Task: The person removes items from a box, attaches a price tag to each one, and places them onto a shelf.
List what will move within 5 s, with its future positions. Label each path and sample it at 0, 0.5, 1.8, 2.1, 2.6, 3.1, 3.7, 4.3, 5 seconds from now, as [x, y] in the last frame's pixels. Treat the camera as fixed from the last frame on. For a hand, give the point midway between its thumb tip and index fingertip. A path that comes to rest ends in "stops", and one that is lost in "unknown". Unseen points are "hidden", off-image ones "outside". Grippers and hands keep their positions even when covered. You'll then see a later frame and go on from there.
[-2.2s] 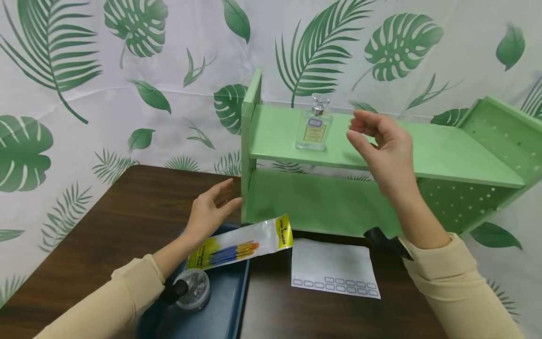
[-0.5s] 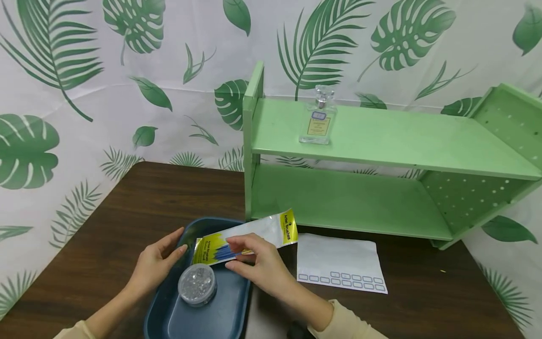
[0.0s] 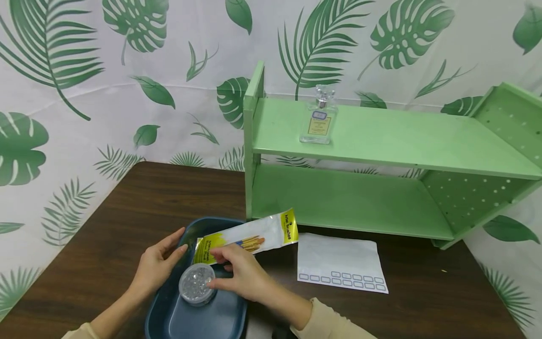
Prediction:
small clear round jar of metal pins: [197, 284] [198, 284] [196, 285] [196, 285] [196, 279] [228, 266] [317, 288] [335, 308] [338, 308]
right hand: [211, 269] [201, 278] [200, 283] [201, 284] [200, 276] [234, 264] [320, 286] [339, 305] [342, 307]

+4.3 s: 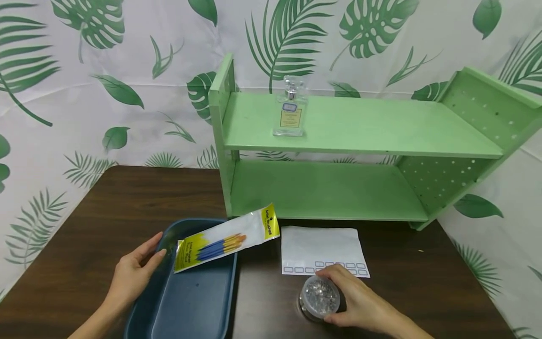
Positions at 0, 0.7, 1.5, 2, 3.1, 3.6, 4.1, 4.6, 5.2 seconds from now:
left hand: [166, 240] [167, 240] [166, 241] [162, 223] [281, 251] [289, 249] [287, 249] [288, 242] [302, 249]
right hand: [322, 296] [326, 297] [360, 241] [357, 240] [356, 239] [359, 238] [362, 237] stops

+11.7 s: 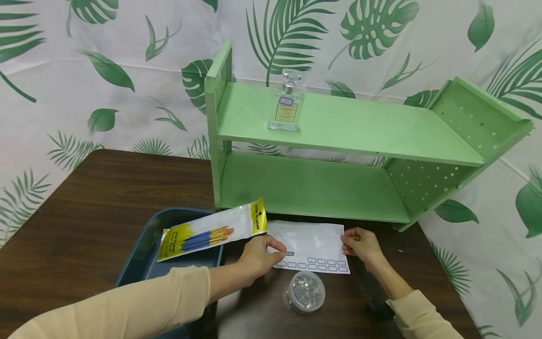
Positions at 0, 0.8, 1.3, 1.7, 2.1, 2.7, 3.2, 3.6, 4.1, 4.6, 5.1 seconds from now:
small blue-bordered price sticker: [290, 253] [288, 258] [300, 263] [304, 279] [304, 300] [305, 311] [306, 311] [306, 309] [306, 308] [306, 307] hidden
left hand: [287, 254] [288, 259] [299, 264] [302, 279] [302, 300] [303, 313] stops
right hand: [345, 236] [349, 234] [317, 258] [314, 277] [313, 298] [313, 316] [314, 316] [314, 312] [316, 312] [316, 311] [316, 305]

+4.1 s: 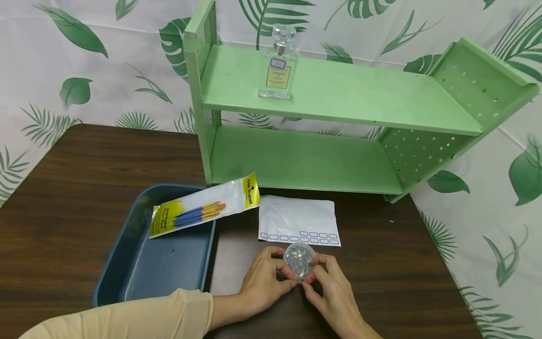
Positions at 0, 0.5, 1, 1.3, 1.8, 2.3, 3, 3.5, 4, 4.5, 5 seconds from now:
left hand: [298, 284] [298, 284] [298, 283] [298, 282] [297, 280] [297, 279] [291, 272] [282, 248] [212, 172] [199, 145] [213, 144]
right hand: [309, 284] [310, 282] [309, 278] [309, 268] [309, 262] stops

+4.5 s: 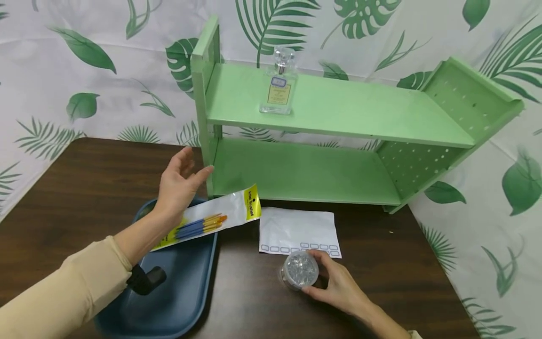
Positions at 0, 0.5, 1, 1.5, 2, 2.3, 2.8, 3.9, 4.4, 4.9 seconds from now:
small clear round jar of metal pins: [299, 271] [299, 273] [301, 272] [323, 232] [358, 149] [359, 122] [355, 108] [348, 109] stops
small blue-bordered price sticker: hidden hidden hidden hidden [359, 162] [359, 130] [353, 115] stops
left hand: [201, 157] [216, 156] stops
right hand: [306, 271] [307, 270] [308, 270] [332, 230] [369, 147] [372, 116] [366, 102] [359, 99] stops

